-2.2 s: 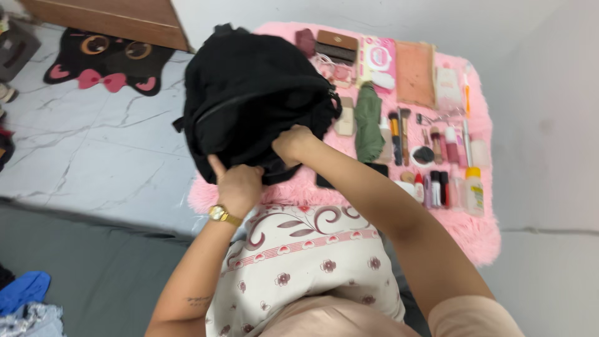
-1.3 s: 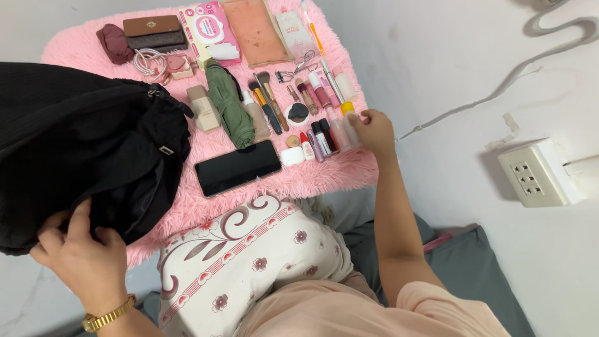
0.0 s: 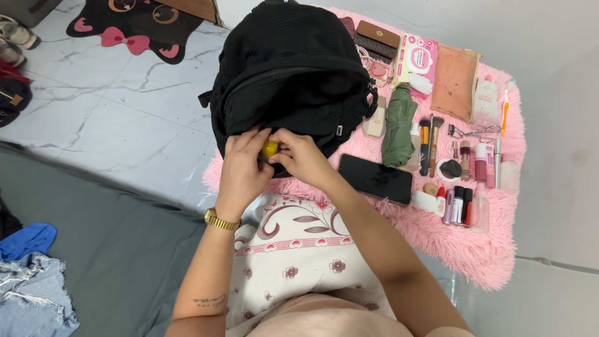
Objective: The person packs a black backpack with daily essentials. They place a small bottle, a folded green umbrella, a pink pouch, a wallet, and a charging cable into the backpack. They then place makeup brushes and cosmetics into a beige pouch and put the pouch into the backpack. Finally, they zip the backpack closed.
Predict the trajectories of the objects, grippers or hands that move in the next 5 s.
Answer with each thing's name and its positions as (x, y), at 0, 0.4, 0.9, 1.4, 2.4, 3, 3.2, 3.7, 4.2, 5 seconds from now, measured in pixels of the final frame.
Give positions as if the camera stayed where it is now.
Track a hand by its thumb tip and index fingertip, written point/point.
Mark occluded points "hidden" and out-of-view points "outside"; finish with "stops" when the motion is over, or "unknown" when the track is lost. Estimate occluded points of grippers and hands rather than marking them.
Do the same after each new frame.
clear bottle with yellow cap: (270, 151) (275, 151) (282, 151) stops
clear spray bottle with pink top: (480, 208) (480, 208) hidden hidden (284, 151) (278, 144) stops
red and black lip tubes: (467, 206) (467, 206) (467, 206) (467, 206) (467, 206) (467, 206) (467, 206) (474, 198) (501, 180) (282, 134)
left hand: (264, 164)/(269, 129) (264, 157)/(268, 133) (258, 163)/(261, 147) (267, 160)/(264, 142) (265, 167)/(265, 143) (280, 158)/(275, 134) (284, 164)/(275, 141) (281, 166)/(263, 150) (287, 167)/(275, 142) (273, 147)/(265, 122)
right hand: (272, 155)/(271, 143) (271, 153)/(268, 143) (489, 180)/(484, 174) (512, 195)/(511, 196) (281, 161)/(283, 130) (283, 153)/(276, 139) (339, 162)/(340, 153) (476, 198)/(486, 186) (488, 183)/(506, 174) (284, 141)/(281, 125)

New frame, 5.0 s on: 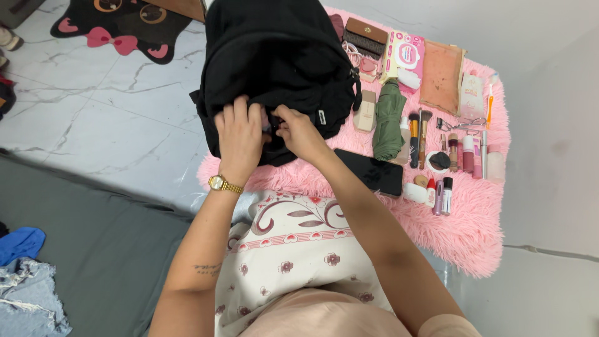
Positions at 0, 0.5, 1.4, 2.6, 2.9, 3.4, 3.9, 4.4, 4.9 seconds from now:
black backpack: (276, 80) (278, 80) (276, 73) (275, 81) (275, 80) (264, 72) (278, 78) (275, 82) (278, 83)
white tube with black cap: (446, 196) (446, 196) (454, 188) (283, 134) (282, 132) (283, 125) stops
purple cosmetic tube: (438, 198) (438, 198) (438, 198) (438, 198) (438, 198) (438, 198) (445, 202) (324, 136) (294, 127)
left hand: (266, 136)/(259, 110) (257, 153)/(259, 109) (259, 142)/(255, 110) (257, 149)/(256, 111) (258, 148)/(257, 110) (257, 145)/(252, 108) (259, 145)/(254, 108) (261, 149)/(258, 106) (264, 145)/(261, 106)
right hand: (277, 130)/(273, 114) (280, 135)/(275, 111) (469, 176)/(474, 174) (283, 121)/(289, 112) (283, 127)/(283, 112) (383, 156)/(384, 152) (441, 202)/(450, 186) (318, 146)/(325, 130) (294, 129)/(294, 115)

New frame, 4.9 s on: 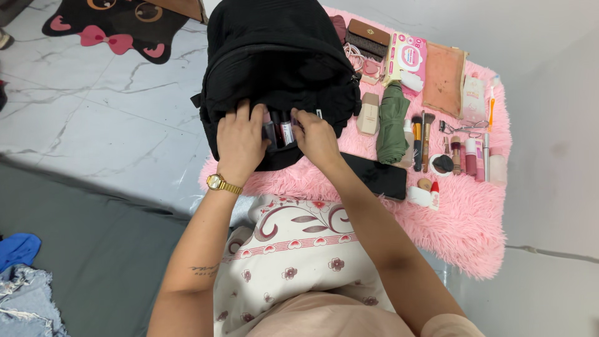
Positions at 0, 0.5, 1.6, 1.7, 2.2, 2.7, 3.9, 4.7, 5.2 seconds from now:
black backpack: (279, 82) (278, 78) (263, 71) (267, 71) (273, 72) (276, 74) (265, 76) (273, 70) (275, 75)
small white bottle with red cap: (434, 195) (434, 195) (428, 196) (441, 188) (301, 116) (299, 120) (299, 120) hidden hidden
white earbud case: (419, 197) (419, 197) (419, 197) (419, 197) (419, 197) (419, 197) (414, 193) (300, 123) hidden
left hand: (265, 144)/(262, 106) (266, 127)/(272, 106) (297, 147)/(296, 132) (295, 144)/(302, 131) (298, 149)/(307, 135) (302, 148)/(310, 134) (305, 148)/(305, 134) (303, 144)/(307, 135) (304, 142)/(303, 135)
right hand: (294, 128)/(294, 114) (311, 140)/(303, 127) (437, 182)/(436, 183) (461, 177)/(460, 173) (301, 110)/(296, 103) (301, 108)/(300, 106) (409, 199)/(425, 181) (304, 119)/(299, 111) (301, 114)/(304, 111)

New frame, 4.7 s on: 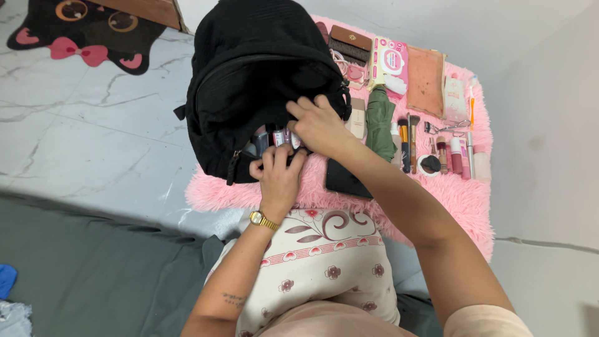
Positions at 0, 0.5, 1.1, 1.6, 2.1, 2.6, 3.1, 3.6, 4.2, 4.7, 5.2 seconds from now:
black backpack: (265, 89) (267, 93) (262, 91) (264, 89) (268, 93) (262, 93) (260, 95) (266, 104) (254, 99) (253, 99) (270, 102)
left hand: (301, 162)/(305, 153) (302, 160)/(300, 153) (221, 150)/(215, 144) (211, 153)/(201, 138) (214, 157)/(215, 141) (214, 144)/(213, 139) (244, 152)/(242, 141) (311, 136)/(313, 113) (325, 83)/(327, 82) (328, 80)/(330, 78) (294, 53)/(289, 60)
right hand: (300, 136)/(294, 128) (296, 130)/(299, 126) (299, 129)/(309, 121) (250, 166)/(246, 152) (228, 152)/(226, 144) (322, 107)/(324, 107) (334, 91)/(343, 76) (338, 86)/(345, 74) (336, 99)/(337, 72) (331, 96)/(338, 83) (342, 101)/(346, 94)

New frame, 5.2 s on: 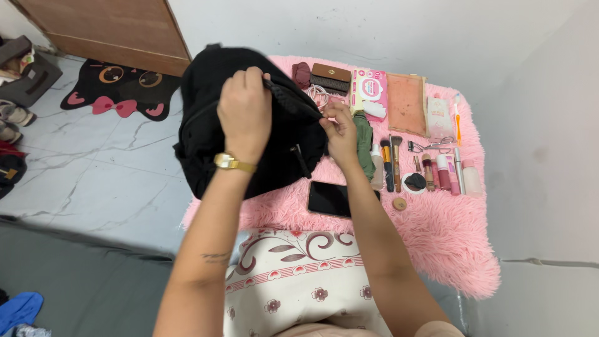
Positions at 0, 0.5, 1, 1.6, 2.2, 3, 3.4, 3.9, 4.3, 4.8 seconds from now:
folded green umbrella: (364, 145) (364, 145) (364, 145) (364, 145) (364, 145) (364, 145) (354, 142) (316, 53) (207, 128) (210, 112)
left hand: (263, 79)/(258, 85) (250, 88)/(246, 89) (181, 135)/(182, 139) (254, 166)/(249, 140) (268, 195)/(262, 159) (250, 200)/(260, 171) (253, 201)/(261, 169) (247, 198)/(257, 169) (256, 199)/(258, 173) (193, 116)/(193, 93)
right hand: (319, 119)/(321, 113) (274, 107)/(274, 103) (301, 109)/(300, 111) (293, 144)/(291, 140) (307, 174)/(296, 166) (349, 95)/(376, 92) (349, 125)/(373, 113) (360, 82)/(401, 24) (228, 141)/(230, 110) (218, 131)/(220, 90)

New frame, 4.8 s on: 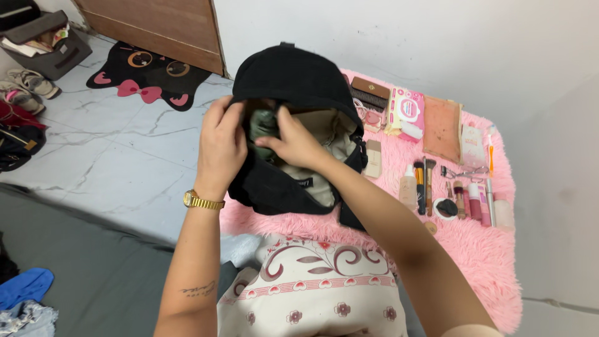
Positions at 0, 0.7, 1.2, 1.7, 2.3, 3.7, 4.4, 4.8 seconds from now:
black backpack: (295, 129) (289, 133) (280, 130) (279, 131) (278, 138) (282, 131) (279, 134) (275, 133)
folded green umbrella: (263, 131) (255, 131) (249, 131) (249, 129) (243, 135) (238, 131) (241, 136) (241, 136)
pink wet wipes pack: (406, 113) (406, 113) (406, 113) (409, 110) (420, 105) (279, 148) (284, 148) (274, 147)
left hand: (237, 127)/(242, 104) (244, 125)/(233, 114) (238, 127)/(225, 115) (239, 128)/(224, 122) (238, 131)/(224, 120) (247, 128)/(231, 112) (281, 219)/(295, 194) (288, 213)/(277, 166)
right hand: (257, 142)/(264, 101) (264, 174)/(251, 129) (417, 110)/(424, 112) (395, 117)/(417, 121) (410, 115)/(443, 104) (302, 147)/(274, 127) (296, 137)/(278, 117) (287, 154)/(275, 119)

